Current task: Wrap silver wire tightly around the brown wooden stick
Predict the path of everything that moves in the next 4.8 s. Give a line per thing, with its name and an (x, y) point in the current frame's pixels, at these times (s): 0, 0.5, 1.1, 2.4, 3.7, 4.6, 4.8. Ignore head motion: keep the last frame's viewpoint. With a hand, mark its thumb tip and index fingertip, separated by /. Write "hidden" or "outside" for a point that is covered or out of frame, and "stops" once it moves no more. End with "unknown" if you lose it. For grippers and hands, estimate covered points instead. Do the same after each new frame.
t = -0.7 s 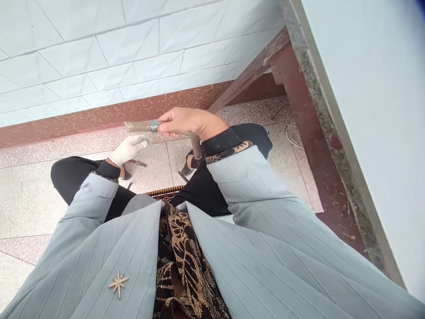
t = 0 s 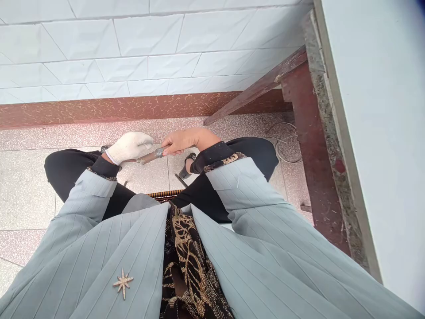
brown wooden stick: (165, 151) (167, 128) (164, 147) (169, 141) (174, 120) (171, 128) (172, 124)
coil of silver wire: (147, 147) (151, 146) (146, 141) (147, 137) (154, 143) (148, 137) (154, 142)
left hand: (149, 145)/(146, 151) (154, 145)/(154, 150) (149, 141)/(148, 145) (151, 140)/(151, 142) (160, 145)/(158, 150) (153, 137)/(153, 143) (157, 145)/(156, 149)
right hand: (162, 157)/(169, 156) (158, 130)/(165, 135) (162, 155)/(164, 155) (161, 148)/(161, 148) (165, 123)/(170, 126) (162, 130)/(170, 134) (166, 129)/(171, 131)

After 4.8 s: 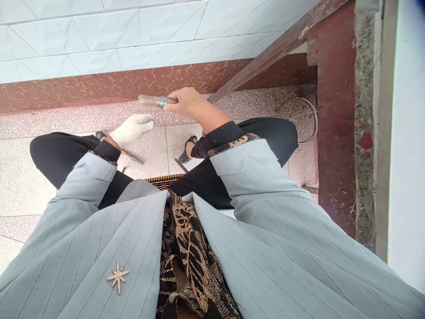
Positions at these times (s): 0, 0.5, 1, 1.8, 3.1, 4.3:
brown wooden stick: (170, 102) (168, 132) (169, 104) (169, 121) (172, 102) (171, 124)
right hand: (163, 108)/(168, 110) (169, 138)/(170, 140) (163, 112)/(167, 111) (163, 131)/(166, 132) (166, 109)/(169, 111) (168, 128)/(172, 128)

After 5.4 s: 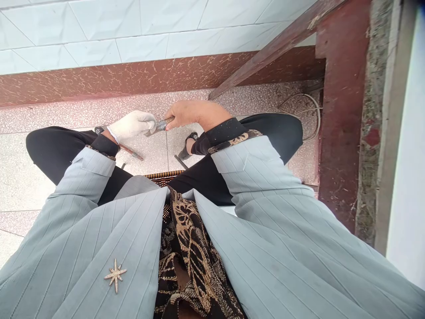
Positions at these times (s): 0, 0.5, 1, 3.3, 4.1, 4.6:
brown wooden stick: hidden (180, 98) (169, 121) (167, 124) (167, 125) (166, 112)
coil of silver wire: (151, 125) (147, 116) (151, 126) (145, 118) (151, 127) (142, 123)
left hand: (155, 126)/(151, 133) (153, 115)/(151, 123) (154, 127)/(151, 133) (147, 119)/(146, 124) (151, 129)/(150, 135) (148, 119)/(148, 124)

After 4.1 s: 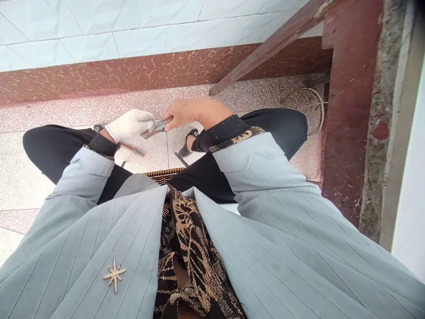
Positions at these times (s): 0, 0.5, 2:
brown wooden stick: (167, 121) (166, 108) (168, 112)
coil of silver wire: (150, 124) (141, 120) hidden
left hand: (151, 126)/(149, 132) (147, 116)/(148, 121) unknown
right hand: (166, 130)/(167, 128) (160, 119)/(166, 120) (165, 121)/(169, 119)

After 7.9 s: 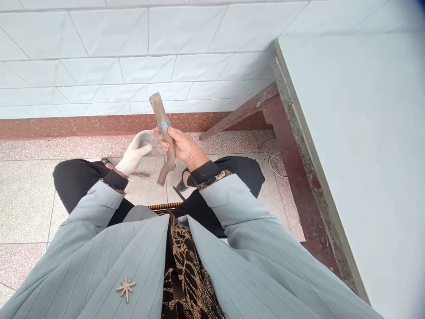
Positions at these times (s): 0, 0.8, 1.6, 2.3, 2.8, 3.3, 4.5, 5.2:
brown wooden stick: (167, 137) (163, 139) (166, 137) (170, 134) (172, 133) (178, 131) (187, 115) (209, 80)
coil of silver wire: (146, 142) (143, 146) (142, 143) (139, 142) (146, 136) (153, 127) (147, 150) (110, 133)
left hand: (155, 146)/(151, 136) (148, 144)/(148, 150) (141, 143)/(146, 133) (141, 134)/(144, 135) (152, 137)/(149, 135) (157, 136)/(157, 135) (146, 133)/(146, 143) (107, 115)/(109, 123)
right hand: (165, 127)/(154, 132) (160, 128)/(153, 136) (165, 127)/(157, 132) (170, 121)/(159, 127) (172, 115)/(158, 125) (179, 110)/(163, 120) (192, 103)/(173, 112) (210, 61)/(196, 76)

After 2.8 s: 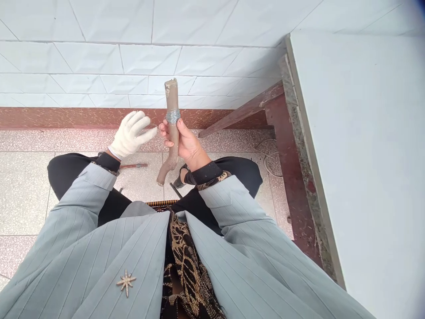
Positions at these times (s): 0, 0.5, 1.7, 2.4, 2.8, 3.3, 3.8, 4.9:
brown wooden stick: (173, 130) (180, 128) (191, 112) (216, 76) (158, 109) (167, 127) (166, 145) (163, 141)
coil of silver wire: (146, 132) (154, 123) (146, 147) (108, 127) (143, 124) (145, 139) stops
left hand: (152, 133)/(149, 131) (158, 132)/(158, 132) (146, 129)/(145, 140) (105, 108)/(107, 116) (149, 105)/(153, 114) (146, 137)/(149, 140) (144, 140)/(143, 144) (149, 140)/(145, 146)
right hand: (174, 111)/(159, 121) (182, 106)/(164, 116) (197, 100)/(176, 108) (221, 54)/(202, 70) (144, 98)/(148, 108) (155, 115)/(156, 123) (161, 151)/(162, 147) (162, 146)/(165, 146)

